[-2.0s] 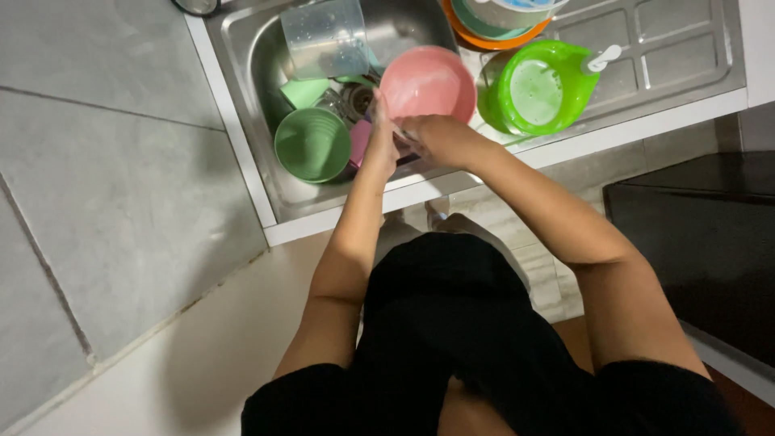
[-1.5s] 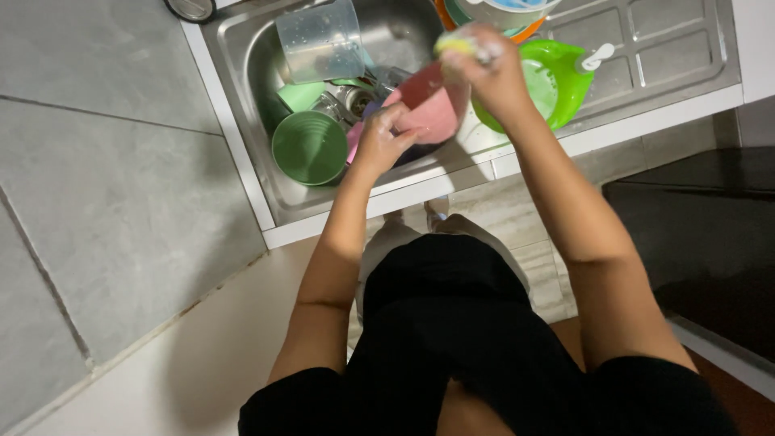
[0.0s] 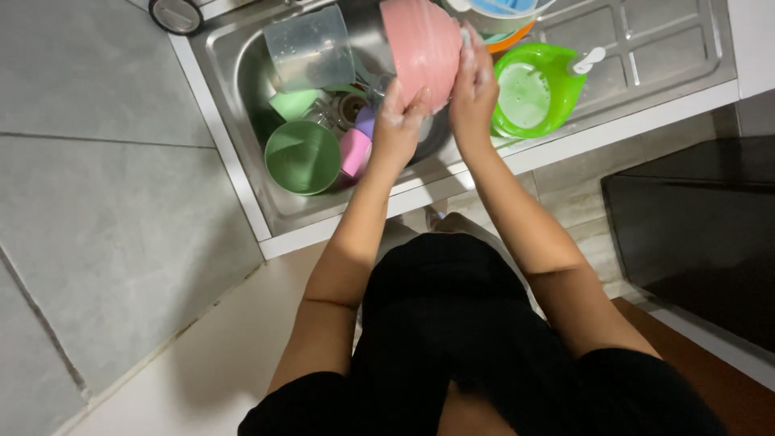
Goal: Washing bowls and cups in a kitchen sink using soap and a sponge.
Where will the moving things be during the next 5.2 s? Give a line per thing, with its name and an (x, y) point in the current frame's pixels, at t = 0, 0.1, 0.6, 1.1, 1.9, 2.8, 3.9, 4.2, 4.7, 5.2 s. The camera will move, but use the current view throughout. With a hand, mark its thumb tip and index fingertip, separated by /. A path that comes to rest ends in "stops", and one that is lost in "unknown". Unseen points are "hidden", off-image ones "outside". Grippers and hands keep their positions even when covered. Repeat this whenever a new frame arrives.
pink plastic bowl: (423, 51) (426, 39) outside outside outside hidden hidden hidden hidden hidden
ribbed light green bowl: (303, 157) (303, 157) (303, 157) (303, 157) (303, 157) (383, 132) (431, 142) (426, 133) (402, 113) (395, 114)
soapy yellow-green sponge: (465, 44) (474, 59) (485, 84) (447, 89) (399, 124) (501, 90) (506, 101) (452, 110) hidden hidden
left hand: (427, 98)/(420, 82) (431, 84)/(421, 66) (511, 11)/outside (439, 105)/(438, 78) (364, 170)/(353, 155) (398, 159)/(384, 146) (431, 152)/(427, 138) (430, 152)/(423, 133) (407, 146)/(399, 120) (397, 140)/(395, 123)
right hand: (470, 50)/(465, 29) (470, 62)/(472, 42) (468, 77)/(478, 57) (441, 90)/(443, 72) (391, 130)/(405, 119) (506, 99)/(510, 83) (497, 124)/(504, 90) (455, 123)/(458, 96) (406, 124)/(396, 96) (387, 128)/(385, 112)

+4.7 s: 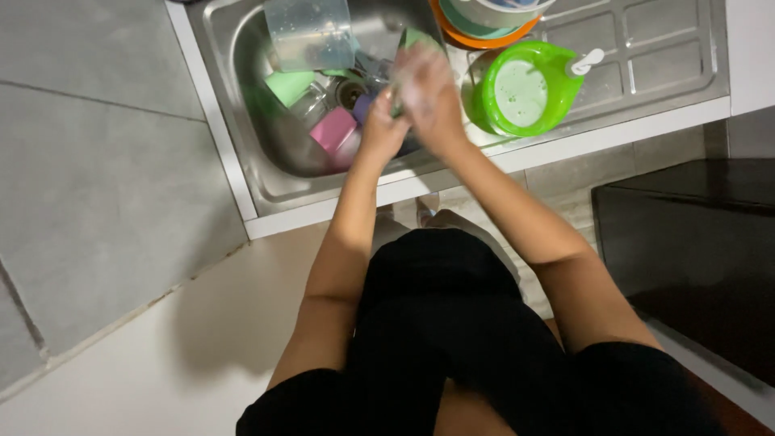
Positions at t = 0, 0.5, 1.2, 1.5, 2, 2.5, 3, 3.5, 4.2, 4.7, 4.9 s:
ribbed light green bowl: (418, 70) (411, 70) (420, 87) (413, 100) (419, 69) (412, 70) (419, 74) (425, 106) (418, 60) (415, 107) (416, 67)
left hand: (417, 111)/(410, 85) (407, 105)/(406, 87) (421, 110)/(419, 91) (414, 118)/(415, 100) (410, 110)/(409, 87) (412, 120)/(417, 98) (403, 126)/(405, 105) (427, 143)/(428, 120) (403, 111)/(402, 85) (427, 130)/(428, 104) (402, 121)/(399, 93)
right hand: (420, 83)/(412, 52) (403, 81)/(400, 66) (426, 27)/(424, 19) (403, 70)/(402, 46) (381, 109)/(368, 88) (402, 72)/(397, 53) (378, 113)/(371, 92) (409, 66)/(414, 58) (384, 109)/(373, 89) (401, 77)/(402, 66) (368, 127)/(351, 114)

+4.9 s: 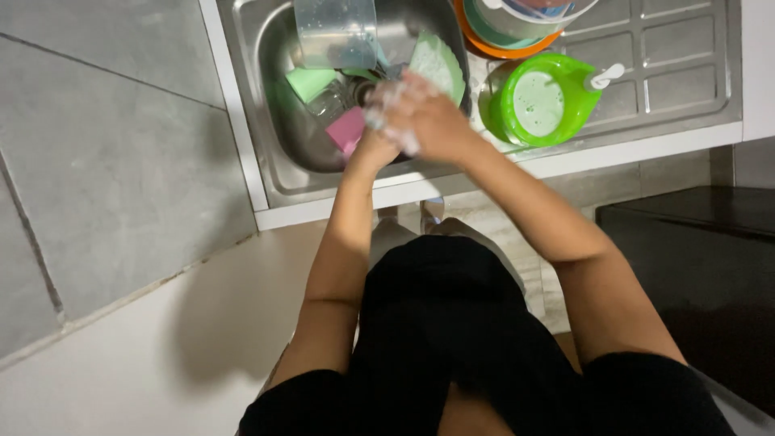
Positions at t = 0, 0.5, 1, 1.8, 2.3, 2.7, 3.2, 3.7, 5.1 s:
ribbed light green bowl: (435, 75) (426, 70) (411, 78) (419, 77) (422, 73) (427, 81) (434, 81) (427, 87) (451, 108)
soapy yellow-green sponge: hidden hidden (458, 45) (457, 82) (472, 77) (476, 79) (483, 60) (468, 67) (460, 47)
left hand: (416, 127)/(414, 99) (415, 125)/(414, 102) (387, 84)/(394, 75) (397, 84)/(394, 65) (395, 83)/(396, 65) (408, 90)/(400, 72) (417, 94)/(412, 77) (425, 93)/(419, 77) (443, 141)/(445, 113)
right hand: (384, 130)/(369, 115) (386, 111)/(377, 95) (462, 56)/(450, 39) (447, 97)/(451, 75) (472, 93)/(464, 68) (470, 87)/(468, 76) (485, 72)/(480, 55) (478, 77)/(483, 55) (459, 55)/(448, 48)

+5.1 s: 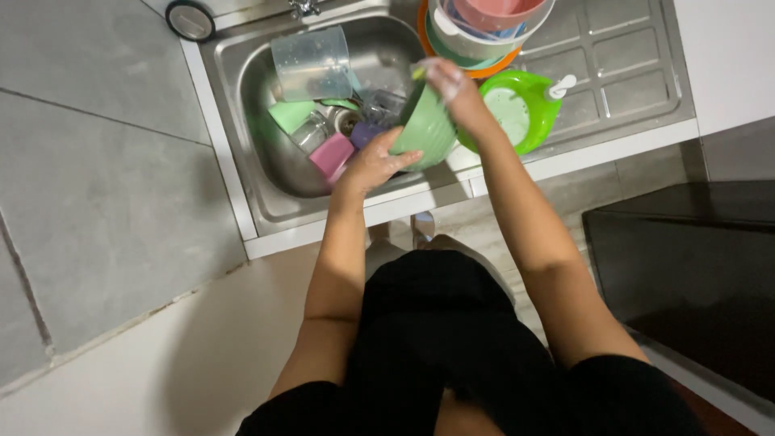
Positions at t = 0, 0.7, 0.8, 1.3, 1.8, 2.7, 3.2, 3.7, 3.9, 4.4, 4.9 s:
ribbed light green bowl: (425, 126) (412, 124) (421, 117) (406, 131) (398, 100) (410, 94) (415, 103) (407, 116) (420, 123) (421, 114) (413, 116)
soapy yellow-green sponge: (424, 70) (395, 80) (414, 67) (421, 71) (429, 74) (458, 97) (407, 152) (396, 152) (409, 137) (402, 150) (400, 140)
left hand: (420, 157)/(420, 131) (419, 153)/(414, 127) (422, 158)/(419, 130) (415, 154)/(410, 130) (408, 129)/(394, 107) (363, 118)/(375, 99) (375, 104)/(387, 100) (375, 110)/(366, 99) (389, 117)/(380, 105) (390, 111)/(377, 98) (375, 110)/(371, 96)
right hand: (423, 77)/(413, 72) (396, 106)/(387, 89) (417, 76)/(409, 67) (393, 124)/(384, 111) (438, 83)/(433, 67) (466, 76)/(444, 73) (413, 164)/(403, 141) (405, 159)/(391, 138) (413, 141)/(412, 135) (411, 150)/(396, 122) (400, 153)/(396, 139)

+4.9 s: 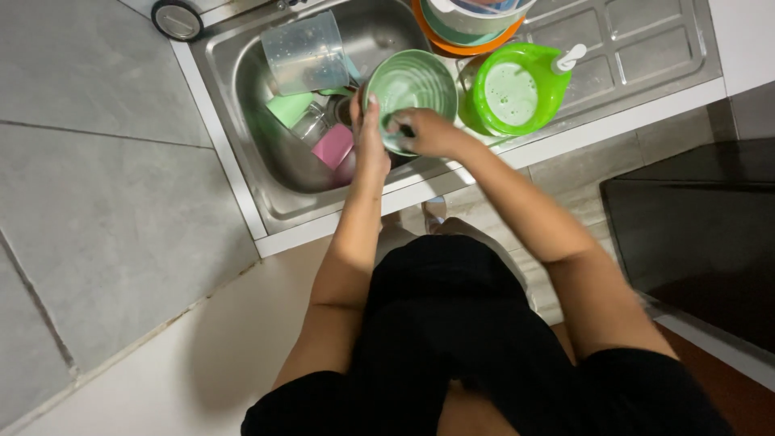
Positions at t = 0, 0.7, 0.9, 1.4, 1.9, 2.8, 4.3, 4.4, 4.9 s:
ribbed light green bowl: (411, 101) (432, 120) (424, 109) (442, 101) (435, 102) (429, 82) (431, 89) (431, 90) (423, 90)
soapy yellow-green sponge: (398, 126) (425, 90) (438, 94) (410, 100) (413, 122) (404, 135) (514, 79) (473, 86) (430, 93)
left hand: (370, 97)/(367, 82) (400, 110)/(394, 95) (391, 101)/(383, 83) (396, 112)/(391, 92) (392, 105)/(385, 87) (385, 101)/(406, 97) (395, 93)/(383, 82) (397, 94)/(385, 81) (388, 93)/(372, 78)
right hand: (400, 140)/(394, 126) (436, 104)/(427, 93) (436, 109)/(439, 104) (406, 115)/(411, 88) (420, 121)/(412, 98) (405, 139)/(396, 105) (512, 90)/(513, 72) (479, 100)/(476, 78) (430, 106)/(423, 88)

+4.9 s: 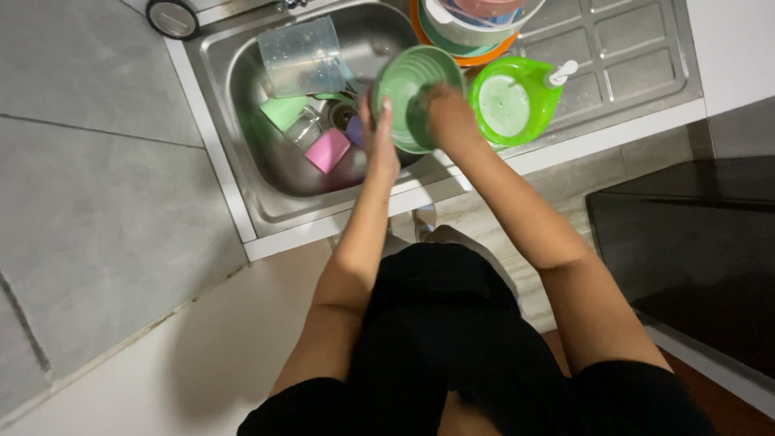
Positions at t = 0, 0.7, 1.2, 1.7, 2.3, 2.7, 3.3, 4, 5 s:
ribbed light green bowl: (419, 99) (421, 100) (411, 98) (398, 97) (419, 97) (432, 104) (423, 108) (411, 96) (414, 94)
soapy yellow-green sponge: (426, 102) (407, 132) (419, 119) (405, 129) (389, 135) (424, 72) (400, 137) (405, 128) (394, 137)
left hand: (384, 101)/(369, 85) (391, 93)/(381, 77) (380, 88)/(372, 68) (354, 91)/(356, 68) (369, 93)/(379, 84) (386, 104)/(388, 90) (378, 101)/(378, 85) (368, 86)/(360, 67) (359, 126)/(388, 111)
right hand: (426, 115)/(419, 97) (417, 132)/(404, 116) (429, 133)/(424, 121) (421, 143)/(407, 137) (395, 157)/(383, 124) (427, 96)/(422, 78) (405, 143)/(396, 122) (416, 144)/(402, 129) (405, 161)/(391, 124)

